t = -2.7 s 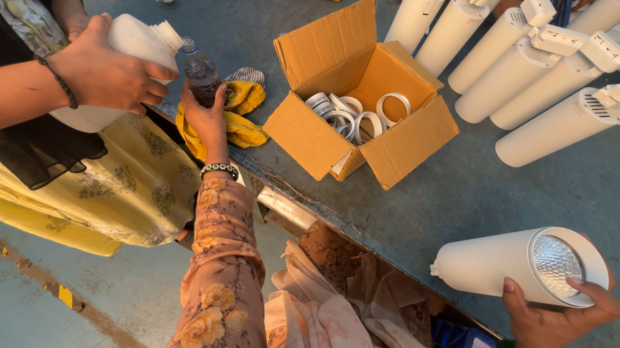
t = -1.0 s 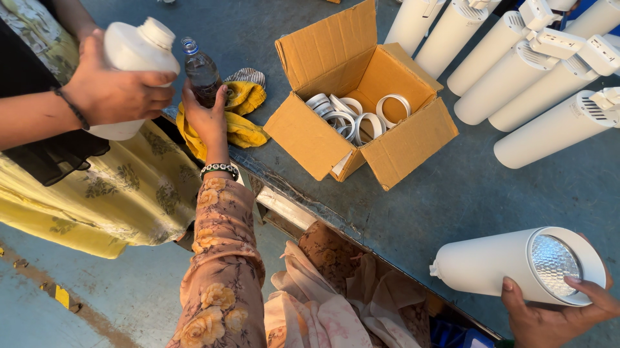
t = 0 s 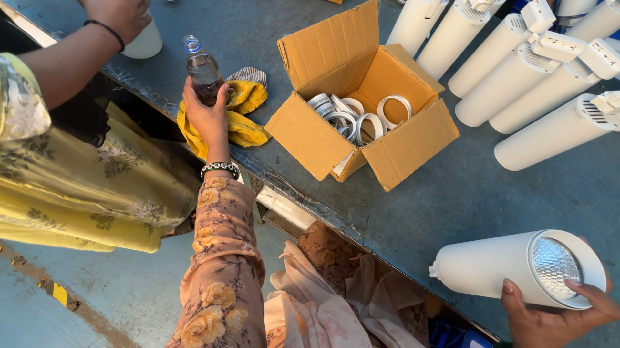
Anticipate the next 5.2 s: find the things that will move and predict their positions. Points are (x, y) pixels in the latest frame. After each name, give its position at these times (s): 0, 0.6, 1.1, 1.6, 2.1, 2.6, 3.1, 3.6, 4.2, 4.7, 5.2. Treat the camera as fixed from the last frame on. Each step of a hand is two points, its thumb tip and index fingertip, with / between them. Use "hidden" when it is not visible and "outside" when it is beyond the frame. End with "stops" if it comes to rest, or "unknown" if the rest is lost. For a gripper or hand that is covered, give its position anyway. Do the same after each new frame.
white cylindrical track light: (515, 268) (518, 268) (520, 265) (514, 256) (529, 262) (535, 269) (553, 274) (543, 272) (505, 272) (517, 271) (549, 275)
white plastic ring: hidden hidden hidden hidden hidden hidden (564, 265) (543, 268) (500, 270) (513, 269) (546, 272)
small clear plastic bottle: (203, 73) (204, 67) (207, 51) hidden hidden hidden hidden hidden hidden hidden hidden
left hand: (226, 86)/(193, 74) (229, 89)/(217, 86) (231, 87)/(196, 82) (229, 102)/(220, 93) (533, 235)/(538, 207) (551, 223)/(547, 216) (553, 275)/(576, 251) (551, 307)/(538, 289) (488, 299)/(497, 293) (465, 279)/(479, 276) (573, 333)/(571, 295)
right hand: (514, 279)/(573, 285) (517, 279)/(579, 283) (519, 273)/(577, 274) (495, 270)/(565, 273) (528, 291)/(565, 281) (522, 285)/(559, 284) (494, 284)/(575, 265) (478, 280)/(574, 244) (446, 290)/(530, 244) (460, 286)/(550, 246) (475, 285)/(558, 242)

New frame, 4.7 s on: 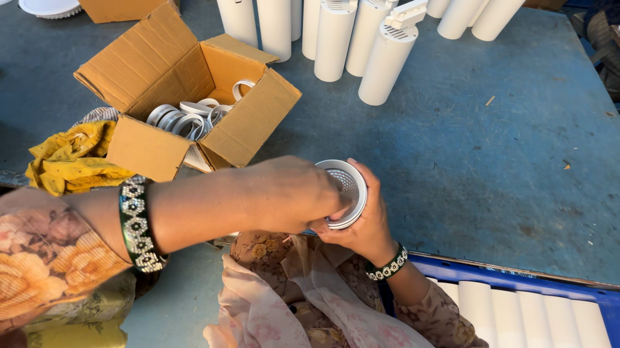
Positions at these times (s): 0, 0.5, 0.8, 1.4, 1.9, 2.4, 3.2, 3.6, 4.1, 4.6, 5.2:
white cylindrical track light: (341, 193) (353, 185) (352, 187) (347, 190) (345, 186) (347, 188) (345, 186) (345, 186) (351, 187) (350, 191) (335, 195)
white plastic ring: (337, 193) (350, 184) (349, 186) (352, 183) (348, 178) (350, 179) (350, 178) (348, 178) (357, 181) (348, 191) (333, 194)
left hand: (301, 220)/(313, 212) (355, 225)/(351, 195) (317, 222)/(342, 203) (340, 160)/(336, 150) (350, 159)/(338, 145) (356, 157)/(337, 147) (350, 155)/(333, 149) (365, 159)/(328, 149) (349, 158)/(341, 150) (319, 226)/(334, 200) (315, 240)/(326, 215)
right hand: (310, 228)/(354, 162) (325, 220)/(366, 155) (327, 221)/(366, 155) (361, 220)/(367, 205) (356, 215)/(359, 199) (360, 215)/(358, 203) (365, 208)/(356, 207) (362, 210)/(345, 201) (357, 220)/(374, 194) (344, 236)/(372, 159) (307, 227)/(348, 160)

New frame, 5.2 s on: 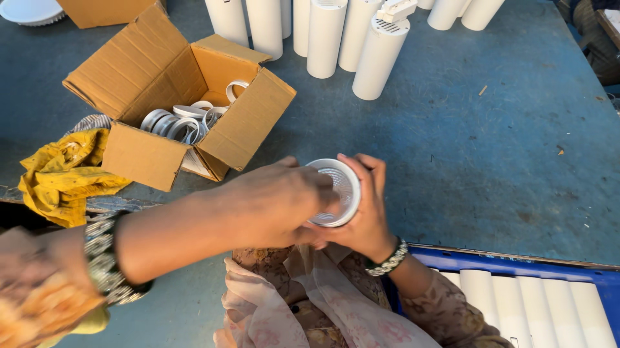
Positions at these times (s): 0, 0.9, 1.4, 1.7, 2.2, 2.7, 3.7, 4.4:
white cylindrical track light: (332, 193) (335, 191) (328, 194) (326, 199) (326, 192) (362, 197) (462, 242) (461, 289)
white plastic ring: (329, 192) (331, 192) (326, 194) (322, 199) (323, 195) (192, 67) hidden hidden
left hand: (314, 240)/(323, 214) (315, 229)/(334, 217) (297, 241)/(296, 219) (339, 232)/(330, 217) (338, 225)/(332, 209) (186, 86)/(179, 76) (299, 181)/(301, 177) (301, 181)/(301, 179)
right hand: (305, 226)/(343, 157) (304, 237)/(341, 158) (303, 229)/(335, 159) (296, 231)/(330, 162) (299, 227)/(326, 168) (343, 228)/(388, 166) (420, 268)/(438, 250) (437, 304)/(474, 302)

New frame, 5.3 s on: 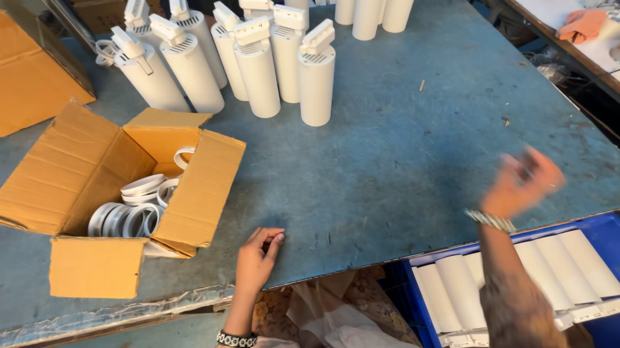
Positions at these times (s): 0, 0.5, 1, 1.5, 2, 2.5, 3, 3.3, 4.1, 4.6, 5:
white cylindrical track light: (316, 84) (308, 84) (355, 110) (308, 200) (319, 228) (317, 239) (299, 242) (297, 246) (300, 255) (299, 259) (298, 272)
left hand: (280, 235)/(280, 230) (270, 234)/(271, 232) (274, 229)/(273, 230) (310, 232)/(253, 192) (340, 257)/(303, 206) (336, 255)/(292, 217) (275, 209)/(272, 204) (268, 217)/(261, 217) (277, 233)/(273, 228) (275, 233)/(267, 239) (272, 256)/(271, 248)
right hand: (507, 162)/(528, 155) (325, 53)/(305, 34) (375, 113)/(382, 91) (374, 207)/(354, 195) (337, 244)/(342, 230) (329, 243)/(338, 227) (314, 260)/(322, 237) (310, 273)/(323, 245) (309, 294)/(326, 254) (309, 300)/(322, 283) (310, 310)/(326, 278)

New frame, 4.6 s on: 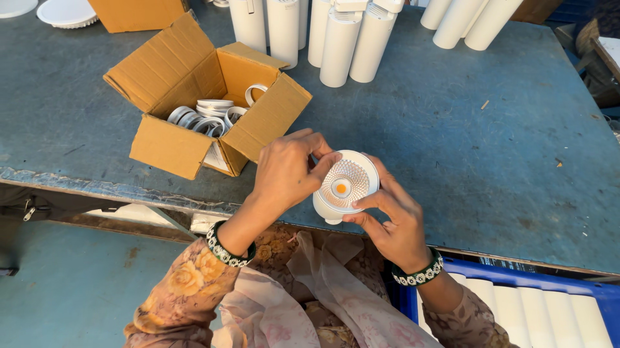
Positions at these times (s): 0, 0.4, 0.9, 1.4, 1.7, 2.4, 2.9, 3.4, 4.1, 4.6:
white cylindrical track light: (344, 186) (341, 193) (336, 196) (342, 184) (342, 171) (342, 170) (342, 177) (349, 178) (352, 187) (349, 188)
left hand: (334, 156)/(324, 161) (327, 171)/(327, 166) (326, 167)/(318, 166) (340, 148)/(329, 146) (357, 129)/(351, 122) (341, 140)/(358, 134) (363, 144)/(346, 138) (342, 164)/(359, 146) (346, 168)/(357, 154) (349, 163)/(353, 155)
right hand: (344, 216)/(360, 205) (343, 222)/(364, 201) (336, 225)/(352, 214) (343, 208)/(344, 197) (352, 176)/(348, 163) (329, 188)/(354, 175) (347, 192)/(356, 173) (344, 201)/(369, 175) (354, 219)/(382, 194) (354, 223)/(376, 207)

